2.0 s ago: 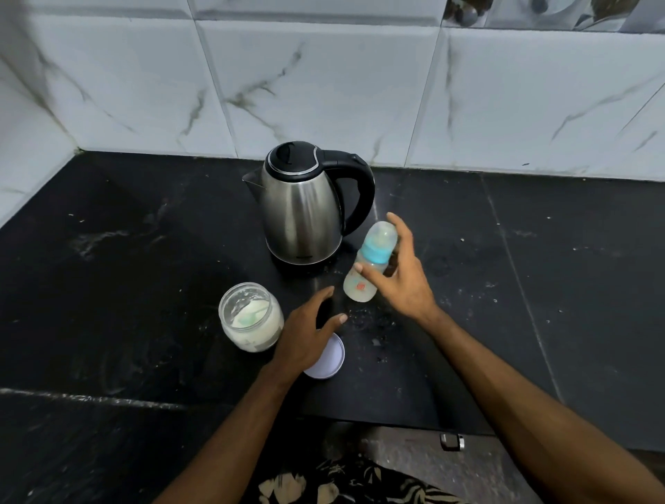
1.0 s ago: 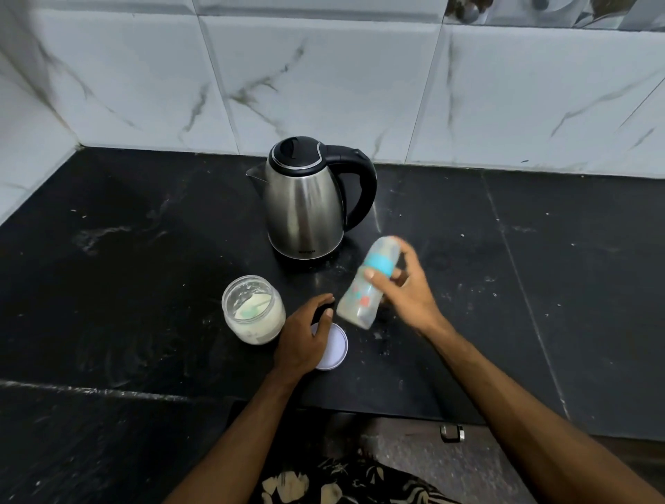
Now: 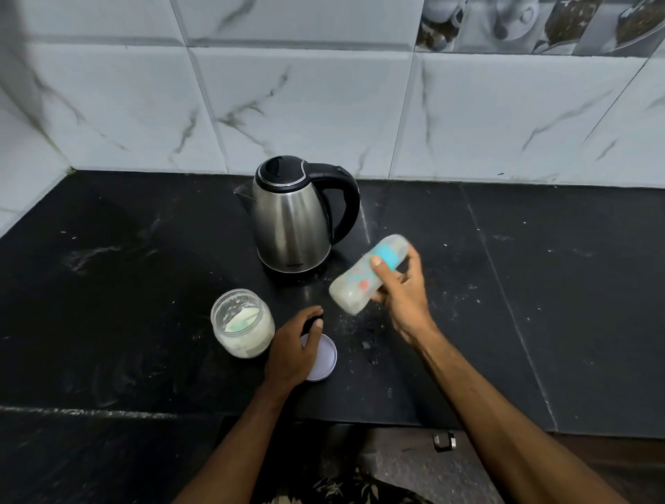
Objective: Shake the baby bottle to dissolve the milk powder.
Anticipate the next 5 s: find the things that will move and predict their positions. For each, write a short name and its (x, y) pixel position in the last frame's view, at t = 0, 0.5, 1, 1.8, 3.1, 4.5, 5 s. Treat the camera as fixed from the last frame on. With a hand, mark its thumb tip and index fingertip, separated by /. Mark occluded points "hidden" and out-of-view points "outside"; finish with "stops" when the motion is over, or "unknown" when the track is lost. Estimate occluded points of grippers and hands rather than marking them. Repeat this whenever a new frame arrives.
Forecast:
baby bottle with blue collar: (369, 274) (344, 311) (370, 269) (347, 302) (369, 272) (364, 268) (339, 305)
right hand: (371, 263)/(387, 243) (336, 306)/(348, 262) (367, 260)/(385, 239) (340, 292)/(356, 251) (366, 263)/(387, 239) (362, 260)/(382, 236) (332, 302)/(342, 256)

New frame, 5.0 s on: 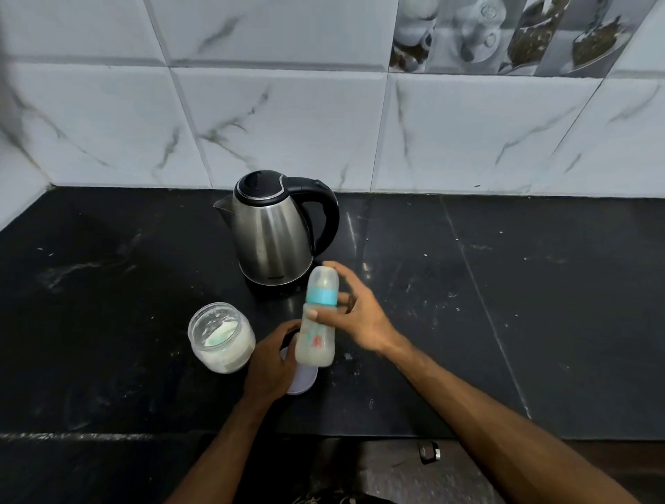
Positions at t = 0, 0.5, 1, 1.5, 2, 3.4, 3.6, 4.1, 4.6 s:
baby bottle with blue collar: (318, 316) (342, 275) (322, 311) (336, 288) (331, 304) (319, 315) (334, 276) (323, 296) (321, 311)
right hand: (310, 313)/(321, 267) (339, 266)/(361, 240) (314, 308)/(325, 264) (332, 280)/(353, 249) (327, 296)/(345, 259) (313, 306)/(327, 265) (332, 265)/(352, 242) (321, 287)/(338, 252) (315, 305)/(329, 263)

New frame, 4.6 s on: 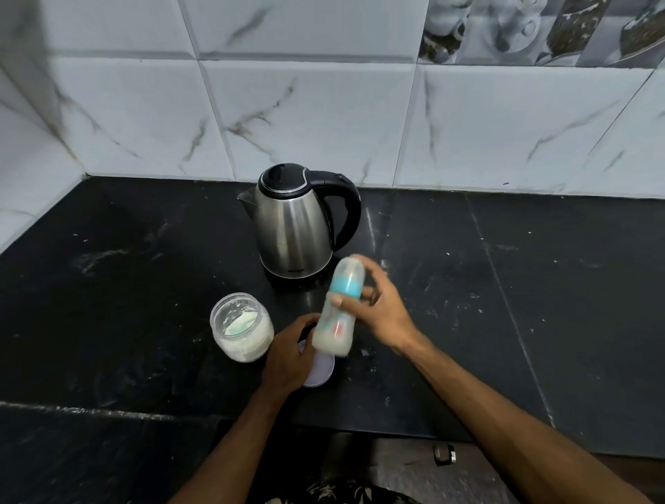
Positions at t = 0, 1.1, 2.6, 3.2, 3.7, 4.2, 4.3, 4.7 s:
baby bottle with blue collar: (340, 307) (351, 281) (339, 292) (335, 306) (355, 273) (329, 312) (347, 282) (358, 271)
right hand: (334, 300)/(349, 258) (350, 269)/(370, 241) (334, 298)/(349, 245) (331, 295)/(347, 259) (353, 263)/(371, 242) (324, 308)/(334, 264) (345, 269)/(364, 244) (358, 261)/(374, 242)

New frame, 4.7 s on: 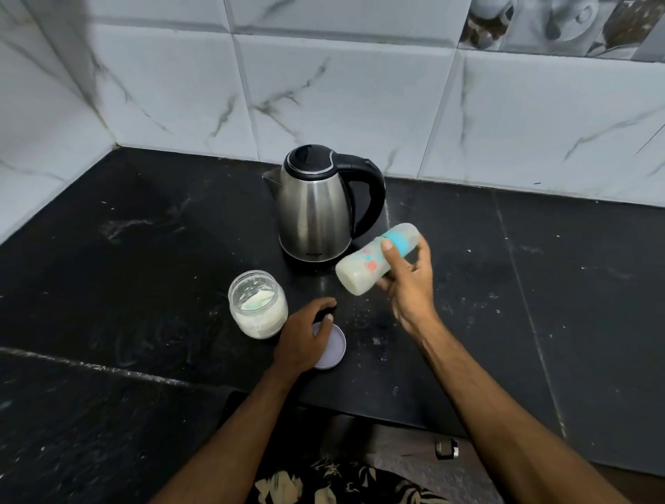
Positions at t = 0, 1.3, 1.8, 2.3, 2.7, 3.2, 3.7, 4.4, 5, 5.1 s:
baby bottle with blue collar: (377, 259) (343, 292) (376, 257) (347, 296) (362, 274) (362, 277) (357, 289) (356, 294) (358, 282) (350, 296)
right hand: (378, 249)/(396, 232) (340, 286)/(358, 246) (377, 247)/(397, 228) (344, 291)/(356, 248) (362, 264)/(381, 233) (364, 266)/(379, 240) (355, 281)/(371, 244) (353, 284)/(370, 248) (359, 269)/(377, 238) (345, 290)/(360, 249)

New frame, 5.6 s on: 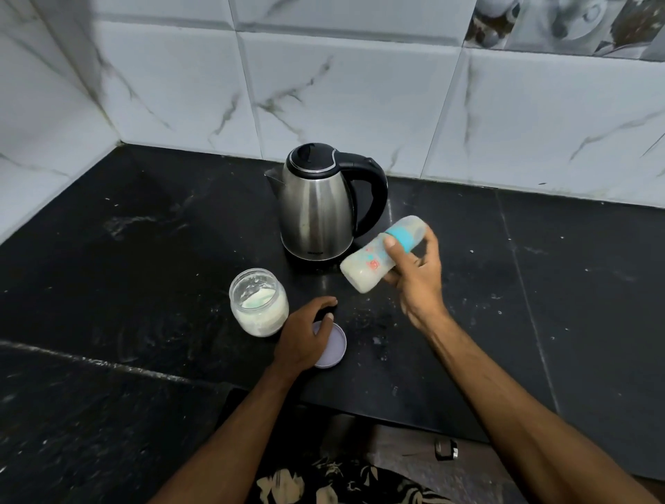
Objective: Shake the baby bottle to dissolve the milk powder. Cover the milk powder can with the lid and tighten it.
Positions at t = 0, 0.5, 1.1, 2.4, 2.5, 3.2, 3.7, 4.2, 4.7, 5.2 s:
baby bottle with blue collar: (383, 254) (346, 297) (378, 260) (387, 259) (372, 273) (383, 244) (368, 248) (361, 254) stops
round lavender lid: (327, 345) (327, 345) (327, 345) (327, 345) (327, 345) (327, 345) (327, 345) (324, 344) (320, 330) (303, 309)
left hand: (328, 314)/(333, 301) (337, 319)/(338, 307) (328, 316)/(334, 301) (329, 315)/(334, 300) (329, 315)/(333, 300) (326, 315)/(333, 300) (328, 315)/(334, 301) (334, 314)/(333, 299) (341, 337)/(321, 309) (292, 322)/(307, 316)
right hand: (382, 244)/(403, 225) (343, 288)/(359, 251) (379, 250)/(401, 229) (387, 247)/(408, 228) (373, 262)/(391, 236) (377, 243)/(409, 207) (355, 262)/(387, 204) (346, 277)/(389, 218) (343, 338)/(346, 300) (305, 333)/(307, 277)

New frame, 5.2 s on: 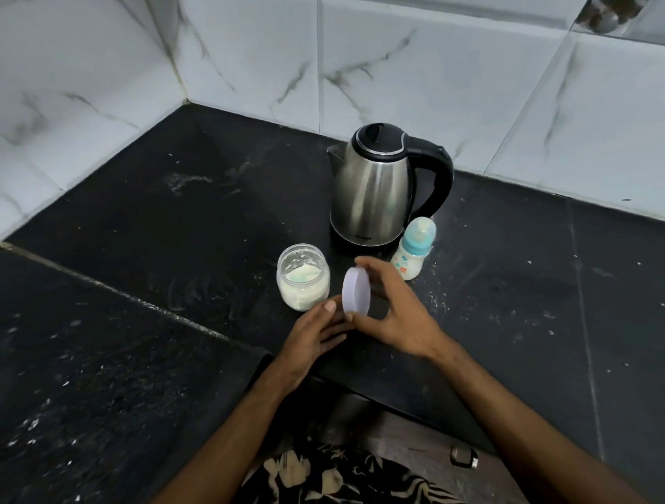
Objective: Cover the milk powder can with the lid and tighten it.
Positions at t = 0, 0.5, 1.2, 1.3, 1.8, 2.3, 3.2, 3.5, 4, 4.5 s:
round lavender lid: (355, 294) (308, 254) (299, 264) stops
left hand: (335, 303)/(349, 300) (294, 295)/(274, 283) (318, 296)/(275, 240) (319, 295)/(276, 241) (317, 293)/(284, 248) stops
right hand: (347, 317)/(357, 261) (308, 275)/(287, 230) (292, 287)/(279, 242) (287, 288)/(283, 240) (295, 287)/(283, 237) (292, 279)/(298, 233) (295, 275)/(307, 228) (292, 288)/(282, 240) (293, 283)/(275, 241) (293, 284)/(283, 239)

